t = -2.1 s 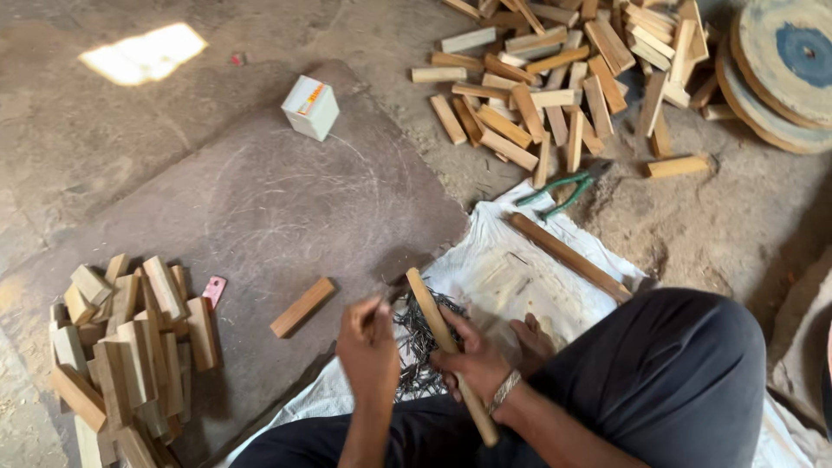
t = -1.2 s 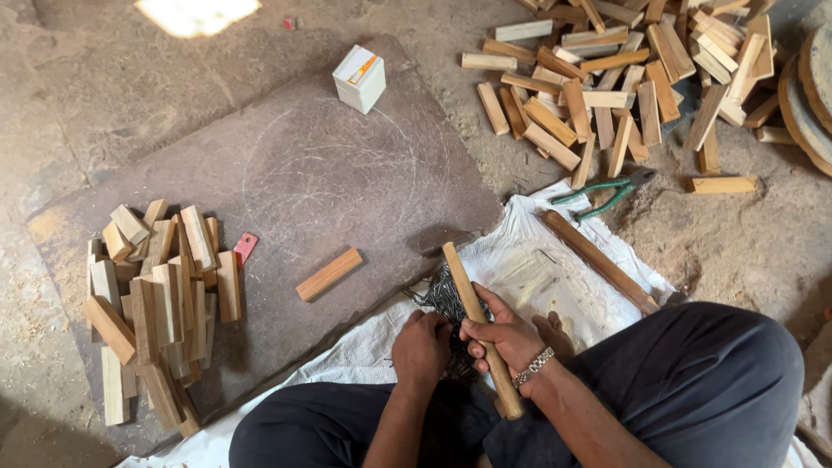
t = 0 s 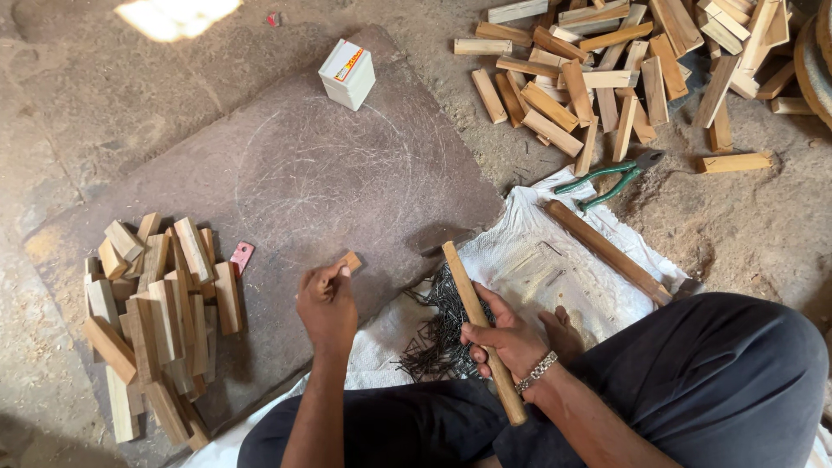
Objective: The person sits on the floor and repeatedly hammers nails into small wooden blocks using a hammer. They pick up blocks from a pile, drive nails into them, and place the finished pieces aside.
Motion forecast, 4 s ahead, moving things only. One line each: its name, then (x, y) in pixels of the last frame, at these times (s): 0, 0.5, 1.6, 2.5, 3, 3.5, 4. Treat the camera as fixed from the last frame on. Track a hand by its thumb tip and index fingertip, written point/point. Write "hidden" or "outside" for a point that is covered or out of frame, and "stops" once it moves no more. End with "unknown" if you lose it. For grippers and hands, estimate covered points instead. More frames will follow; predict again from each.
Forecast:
wooden-handled hammer: (478, 321) (487, 328) (492, 325) (404, 271) (402, 266) (435, 274) (471, 320)
left hand: (344, 270)/(342, 266) (350, 263)/(348, 257) (358, 258)/(359, 253) (369, 260)/(343, 237) (366, 264)/(333, 234) (355, 267)/(337, 234) (326, 272)/(306, 259)
right hand: (465, 329)/(471, 288) (474, 337)/(480, 294) (478, 336)/(487, 290) (425, 319)/(414, 270) (425, 319)/(415, 268) (444, 325)/(443, 274) (462, 342)/(468, 285)

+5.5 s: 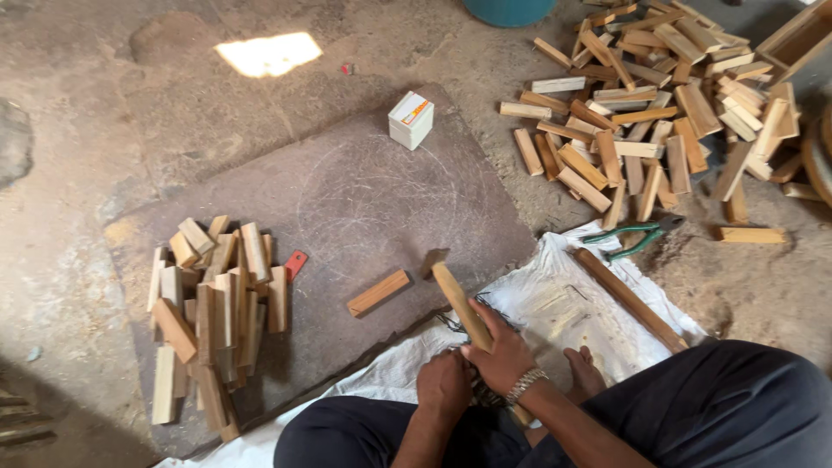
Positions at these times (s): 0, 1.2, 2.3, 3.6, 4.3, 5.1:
wooden-handled hammer: (471, 322) (491, 357) (504, 368) (450, 312) (452, 288) (487, 369)
left hand: (472, 367)/(465, 363) (402, 304)/(401, 294) (395, 284)/(396, 280) (408, 287)/(381, 259) (408, 289)/(371, 258) (395, 290)/(376, 265)
right hand: (464, 348)/(473, 295) (477, 374)/(491, 327) (488, 385)/(503, 338) (458, 355)/(458, 305) (463, 341)/(465, 296) (474, 391)/(489, 339)

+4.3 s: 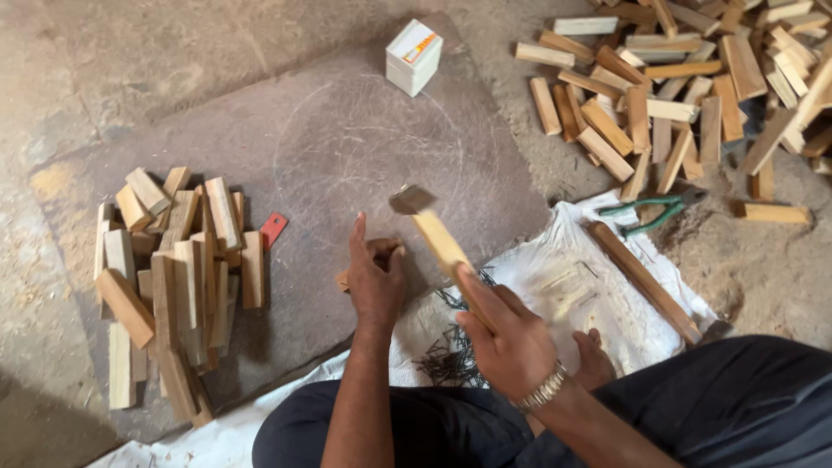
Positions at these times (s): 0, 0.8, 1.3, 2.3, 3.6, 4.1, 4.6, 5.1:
wooden-handled hammer: (454, 260) (481, 340) (459, 338) (465, 335) (497, 320) (492, 324) (485, 325) (487, 329)
brown wooden block: (370, 265) (367, 263) (446, 152) (613, 114) stops
orange-brown wooden block: (252, 269) (252, 269) (252, 269) (350, 252) (367, 259) stops
small metal nail: hidden hidden hidden hidden hidden hidden (411, 315) (367, 259)
left hand: (399, 253)/(358, 218) (384, 254)/(363, 226) (436, 177)/(433, 164) (326, 271)/(340, 265) (469, 352)/(458, 336) (455, 343)/(448, 342) (425, 312)/(424, 310) (375, 260)/(377, 255)
right hand: (463, 318)/(469, 270) (467, 364)/(484, 309) (444, 359)/(460, 309) (451, 355)/(467, 304) (487, 342)/(499, 293) (482, 344)/(492, 297) (474, 345)/(487, 297) (474, 349)/(488, 300)

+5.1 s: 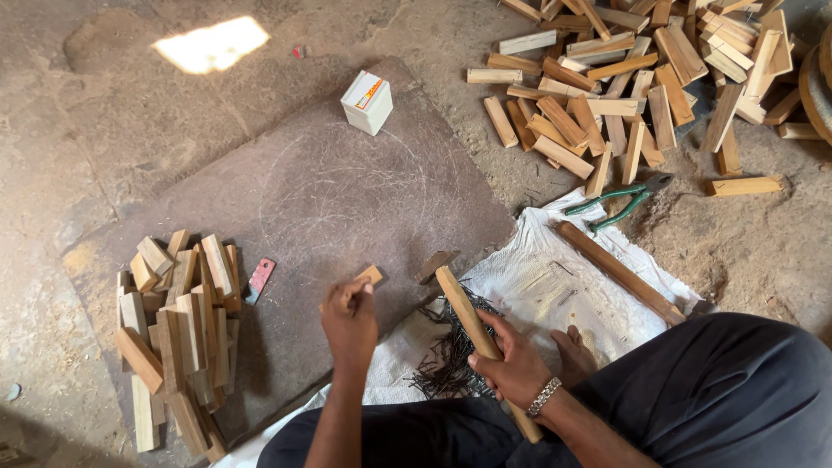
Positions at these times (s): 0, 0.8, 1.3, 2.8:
wooden-handled hammer: (481, 341) (493, 350) (492, 348) (431, 310)
left hand: (368, 289)/(370, 283) (377, 276)/(378, 270) (379, 278)/(381, 270) (379, 282)/(347, 246)
right hand: (470, 361)/(480, 312) (481, 371)/(491, 321) (482, 368)/(491, 314) (448, 340)/(436, 306)

